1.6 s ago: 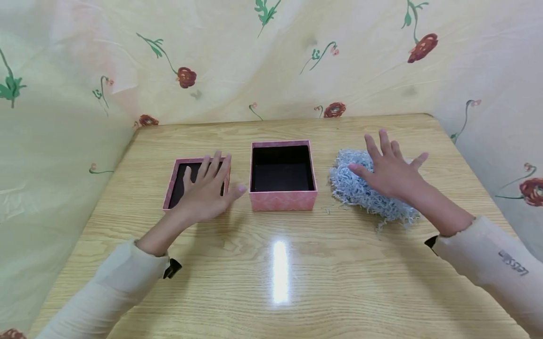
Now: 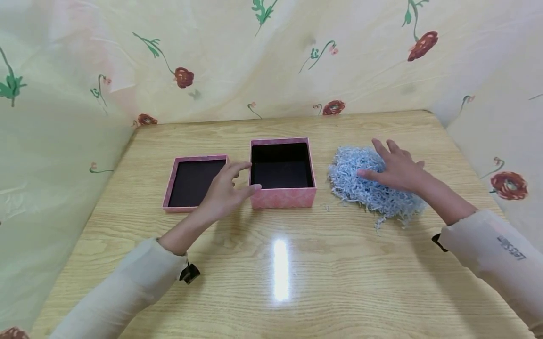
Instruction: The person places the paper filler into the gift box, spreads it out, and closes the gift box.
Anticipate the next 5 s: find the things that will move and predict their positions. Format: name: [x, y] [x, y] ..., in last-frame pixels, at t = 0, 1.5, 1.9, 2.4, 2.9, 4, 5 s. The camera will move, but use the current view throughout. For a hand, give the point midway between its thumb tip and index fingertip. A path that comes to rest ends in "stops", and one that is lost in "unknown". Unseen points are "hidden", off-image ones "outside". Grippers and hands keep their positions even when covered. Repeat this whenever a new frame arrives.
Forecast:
light blue shredded paper filler: [371, 186] [369, 186] [372, 188] [375, 187] [385, 178] [397, 162] [417, 130]
right hand: [376, 155] [370, 176] [377, 176] [384, 171] [396, 160] [406, 143] [431, 110]

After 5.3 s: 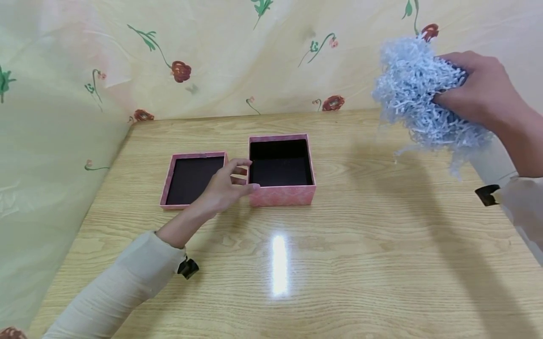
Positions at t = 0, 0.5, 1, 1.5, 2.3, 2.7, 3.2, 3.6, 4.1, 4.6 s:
light blue shredded paper filler: [427, 99] [401, 90] [363, 86] [304, 120] [283, 131] [278, 144] [271, 159] [267, 163] [267, 168] [267, 168]
right hand: [440, 83] [413, 70] [369, 68] [319, 100] [296, 111] [287, 123] [275, 147] [279, 161] [278, 169] [277, 170]

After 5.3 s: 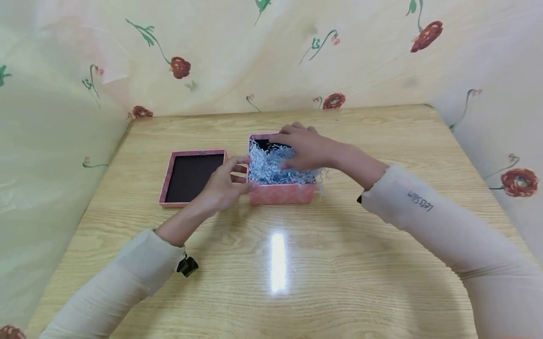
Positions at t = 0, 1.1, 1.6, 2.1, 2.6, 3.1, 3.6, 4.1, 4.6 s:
light blue shredded paper filler: [279, 166] [276, 167] [270, 168] [271, 169] [266, 169] [277, 166] stops
left hand: [263, 172] [263, 172] [262, 172] [262, 172] [261, 172] [262, 172] [261, 170] [239, 167] [208, 163]
right hand: [283, 154] [295, 169] [288, 175] [273, 161] [277, 171] [283, 150] [283, 129] [276, 124] [255, 133]

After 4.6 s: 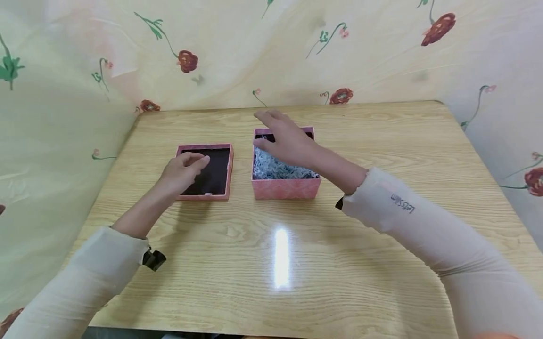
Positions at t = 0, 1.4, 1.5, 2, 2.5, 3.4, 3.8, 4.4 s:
pink gift box lid with bow: [201, 172] [201, 172] [199, 171] [199, 170] [198, 170] [195, 157] [199, 141] [232, 122]
left hand: [215, 157] [183, 161] [184, 165] [185, 170] [185, 169] [177, 159] [181, 146] [212, 131]
right hand: [263, 128] [228, 179] [229, 179] [219, 188] [216, 186] [223, 175] [233, 165] [259, 150]

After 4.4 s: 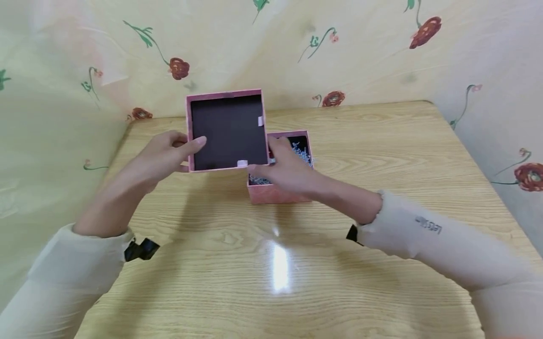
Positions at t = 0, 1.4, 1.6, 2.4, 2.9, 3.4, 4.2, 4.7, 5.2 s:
pink gift box lid with bow: [227, 131] [286, 109] [288, 109] [285, 112] [284, 119] [283, 132] [284, 145] [283, 154] [282, 163]
left hand: [207, 139] [256, 115] [251, 113] [247, 117] [247, 126] [251, 132] [253, 153] [255, 161] [255, 169]
right hand: [255, 157] [335, 115] [338, 117] [330, 116] [331, 122] [329, 131] [331, 145] [328, 155] [325, 163]

